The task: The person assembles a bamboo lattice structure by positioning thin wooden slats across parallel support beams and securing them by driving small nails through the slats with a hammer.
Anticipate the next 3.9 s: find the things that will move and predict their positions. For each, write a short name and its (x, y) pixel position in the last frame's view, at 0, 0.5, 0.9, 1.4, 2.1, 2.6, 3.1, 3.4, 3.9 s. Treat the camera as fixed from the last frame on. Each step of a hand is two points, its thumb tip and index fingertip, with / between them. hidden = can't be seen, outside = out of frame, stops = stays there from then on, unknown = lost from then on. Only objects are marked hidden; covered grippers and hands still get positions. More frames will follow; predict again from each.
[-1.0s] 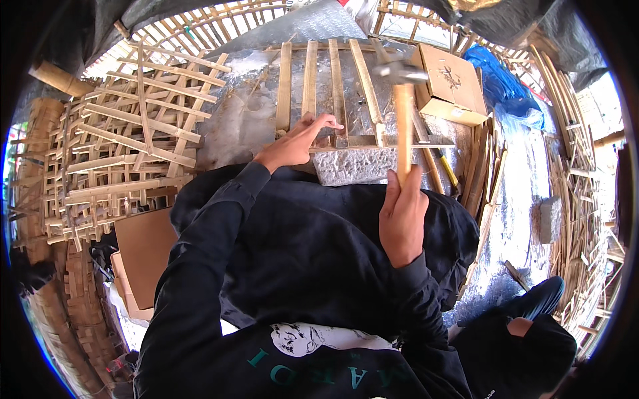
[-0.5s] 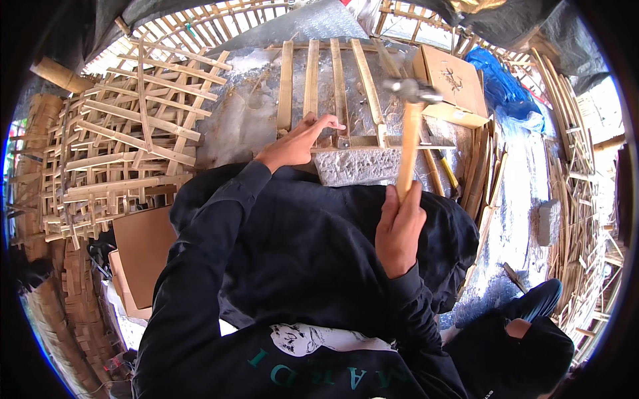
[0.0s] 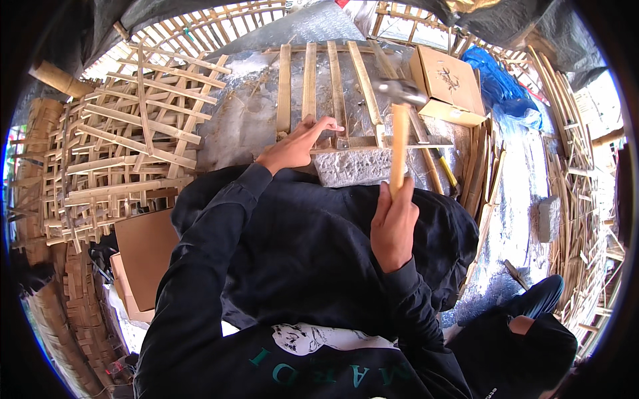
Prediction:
wooden-handled claw hammer: (399, 140) (406, 152) (421, 157) (411, 160) (456, 155) (466, 151) (456, 156) (452, 153) (450, 150)
bamboo frame of parallel slats: (336, 99) (336, 99) (342, 90) (345, 92) (345, 93) (353, 96) (350, 93) (349, 95) (348, 79)
gray concrete block: (353, 168) (353, 168) (353, 168) (366, 166) (365, 168) (371, 170) stops
left hand: (309, 150)/(337, 128) (314, 147)/(343, 131) (307, 139)/(342, 122) (314, 140)/(350, 143) (331, 152)/(356, 142) (329, 156)/(354, 141) (343, 155)/(354, 136) (373, 154)/(378, 127) (355, 123)/(365, 87)
right hand: (377, 185)/(388, 191) (398, 187)/(403, 196) (411, 186)/(414, 198) (404, 187)/(410, 200) (446, 186)/(449, 192) (468, 170)/(473, 170) (453, 173)/(457, 170) (450, 170)/(453, 169) (440, 164)/(448, 166)

